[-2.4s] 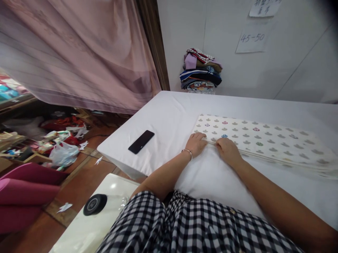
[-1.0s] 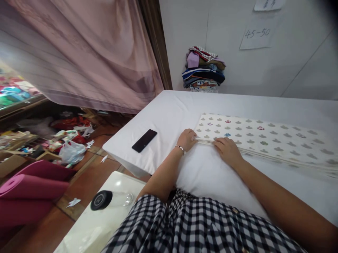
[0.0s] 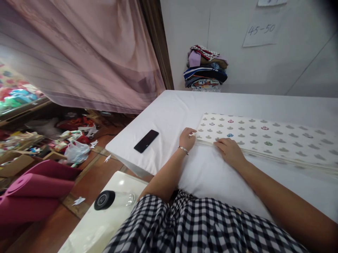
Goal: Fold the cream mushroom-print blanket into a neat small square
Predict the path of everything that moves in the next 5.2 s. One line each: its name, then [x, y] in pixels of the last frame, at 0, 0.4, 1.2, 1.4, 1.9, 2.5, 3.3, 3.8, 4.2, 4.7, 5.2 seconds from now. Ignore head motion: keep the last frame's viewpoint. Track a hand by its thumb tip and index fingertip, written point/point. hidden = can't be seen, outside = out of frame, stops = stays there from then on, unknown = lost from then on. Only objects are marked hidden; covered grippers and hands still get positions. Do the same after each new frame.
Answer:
cream mushroom-print blanket: [267, 137] [266, 137] [263, 135] [263, 135] [257, 134] stops
left hand: [194, 137]/[198, 134] [202, 141]/[205, 142] [220, 143]/[221, 142] [233, 148]/[235, 147] stops
right hand: [220, 146]/[213, 145] [220, 148]/[213, 144] [283, 161]/[275, 155] [281, 160]/[274, 155] [319, 166]/[310, 161] [320, 152]/[311, 143] [329, 167]/[317, 165] [323, 169]/[310, 165] [325, 168]/[311, 164] [325, 174]/[312, 166] [330, 172]/[313, 164]

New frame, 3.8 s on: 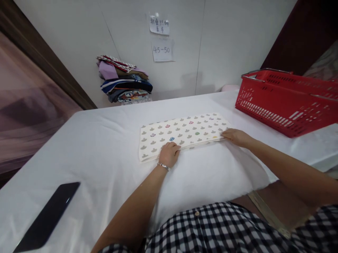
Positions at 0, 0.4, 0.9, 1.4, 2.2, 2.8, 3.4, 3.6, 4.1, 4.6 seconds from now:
left hand: [178, 150]/[181, 149] [178, 150]/[181, 148] [178, 150]/[181, 148] [178, 150]/[181, 149] [178, 150]/[181, 148] [178, 151]/[181, 148] [212, 132]/[212, 131] [214, 132]/[212, 127] [218, 134]/[215, 127] [219, 144]/[219, 136]

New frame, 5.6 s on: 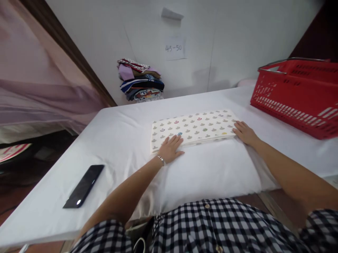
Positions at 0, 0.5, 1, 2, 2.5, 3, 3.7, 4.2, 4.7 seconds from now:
left hand: [183, 152]/[184, 140] [178, 147]/[179, 143] [199, 140]/[199, 141] stops
right hand: [234, 130]/[230, 126] [227, 131]/[224, 129] [216, 137]/[213, 137] [216, 138]/[214, 139] [216, 138]/[213, 138] [217, 138]/[213, 138] [223, 137]/[219, 134] [226, 135]/[222, 135] [235, 135]/[232, 130]

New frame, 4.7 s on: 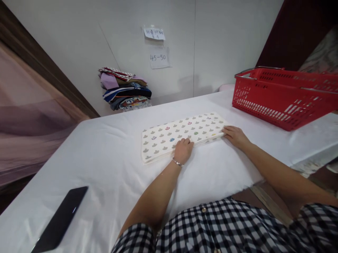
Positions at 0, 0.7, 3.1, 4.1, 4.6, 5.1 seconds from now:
left hand: [191, 145]/[191, 146] [191, 145]/[192, 146] [158, 141]/[151, 139] [165, 133]/[159, 129] unknown
right hand: [224, 135]/[220, 131] [227, 134]/[220, 130] [212, 125]/[212, 122] [192, 122]/[192, 117] [201, 118]/[203, 115] [198, 120]/[199, 116]

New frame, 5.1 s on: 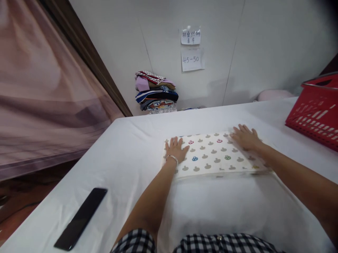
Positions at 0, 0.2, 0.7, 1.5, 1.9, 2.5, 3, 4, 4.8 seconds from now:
cream mushroom-print blanket: [218, 152] [220, 151] [222, 153] [225, 157] [225, 158] [224, 158] [224, 160] [222, 160] [221, 159]
left hand: [188, 146]/[182, 139] [188, 146]/[182, 139] [179, 146]/[178, 142] [185, 178]/[185, 174] [185, 178]/[185, 175] [183, 180]/[184, 175] [167, 183]/[169, 178] [165, 181]/[162, 183] [163, 183]/[168, 180]
right hand: [231, 136]/[232, 131] [215, 153]/[212, 144] [215, 154]/[212, 146] [209, 176]/[204, 173] [207, 176]/[204, 174] [207, 178]/[205, 175] [206, 179]/[204, 176] [193, 181]/[190, 179] [193, 181]/[189, 179]

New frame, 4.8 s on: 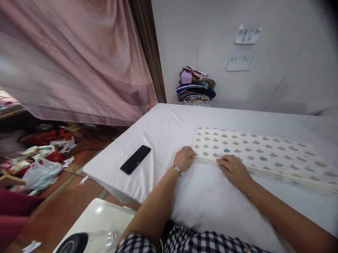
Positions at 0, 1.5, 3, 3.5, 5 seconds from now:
left hand: [192, 158]/[197, 157] [218, 165]/[223, 160] [235, 167]/[241, 163] [233, 166]/[241, 164] [237, 166]/[235, 165]

